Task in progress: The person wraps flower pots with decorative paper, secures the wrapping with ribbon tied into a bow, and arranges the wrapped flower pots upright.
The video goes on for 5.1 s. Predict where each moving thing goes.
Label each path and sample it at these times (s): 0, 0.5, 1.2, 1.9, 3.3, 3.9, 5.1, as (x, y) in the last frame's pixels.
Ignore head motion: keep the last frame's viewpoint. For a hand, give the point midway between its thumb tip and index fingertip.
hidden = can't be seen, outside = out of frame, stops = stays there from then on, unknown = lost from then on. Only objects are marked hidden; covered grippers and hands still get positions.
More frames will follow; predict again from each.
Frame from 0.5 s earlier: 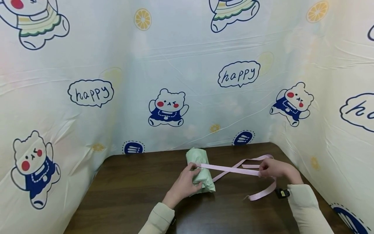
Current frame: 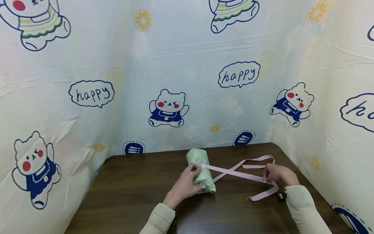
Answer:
pink ribbon: (210, 168) (215, 177) (216, 177) (215, 177) (197, 164) stops
left hand: (197, 176) (197, 176) (197, 176) (197, 176) (197, 179) (197, 177) (185, 174)
right hand: (264, 181) (259, 168) (245, 165) (219, 148) (163, 152) (186, 159) (193, 179)

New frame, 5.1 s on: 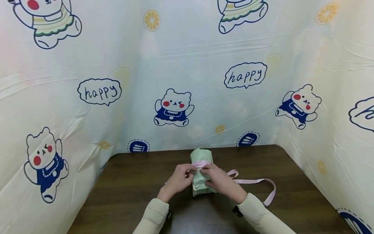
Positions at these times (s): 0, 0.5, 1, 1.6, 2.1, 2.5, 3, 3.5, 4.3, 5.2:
left hand: (190, 173) (184, 172) (177, 173) (146, 174) (124, 186) (125, 186) (163, 164) (198, 173) stops
right hand: (197, 178) (196, 179) (197, 180) (197, 180) (197, 180) (198, 179) (198, 178) (198, 180) (204, 171) (210, 170)

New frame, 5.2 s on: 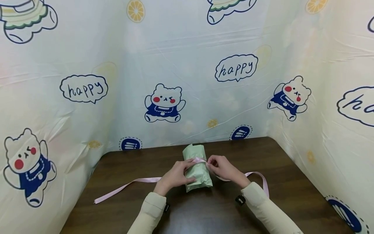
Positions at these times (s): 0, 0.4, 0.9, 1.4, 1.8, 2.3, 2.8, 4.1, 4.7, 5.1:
right hand: (202, 166) (201, 159) (198, 157) (196, 159) (197, 155) (197, 159) (202, 157) (217, 159) (237, 160) (241, 166)

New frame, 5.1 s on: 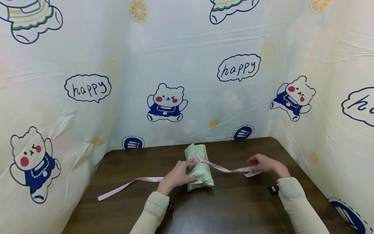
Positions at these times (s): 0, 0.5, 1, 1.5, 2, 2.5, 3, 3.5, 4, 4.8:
left hand: (193, 170) (194, 171) (192, 167) (186, 165) (182, 164) (178, 168) (177, 171) (170, 172) (162, 173) (165, 174)
right hand: (243, 166) (204, 168) (202, 167) (200, 167) (203, 167) (203, 167) (203, 168) (204, 168) (212, 167) (209, 170)

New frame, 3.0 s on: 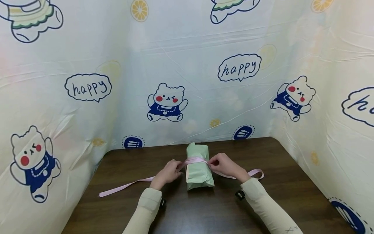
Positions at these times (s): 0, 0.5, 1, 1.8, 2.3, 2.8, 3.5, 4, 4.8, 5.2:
left hand: (177, 171) (170, 172) (162, 173) (166, 174) (179, 169) (169, 173) (162, 175) (162, 170) (179, 149) (183, 144)
right hand: (203, 167) (205, 168) (212, 166) (209, 169) (207, 167) (212, 167) (213, 169) (212, 170) stops

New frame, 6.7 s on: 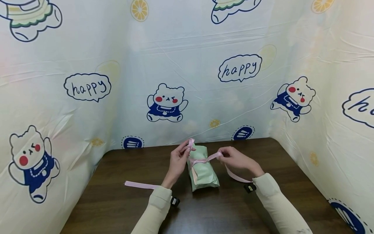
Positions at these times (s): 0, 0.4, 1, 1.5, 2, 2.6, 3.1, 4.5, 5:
left hand: (184, 144) (187, 147) (191, 150) (193, 151) (189, 146) (191, 147) (191, 154) (190, 152) (188, 151)
right hand: (213, 159) (207, 152) (198, 145) (196, 144) (189, 148) (191, 161) (193, 161) (190, 153) (192, 157)

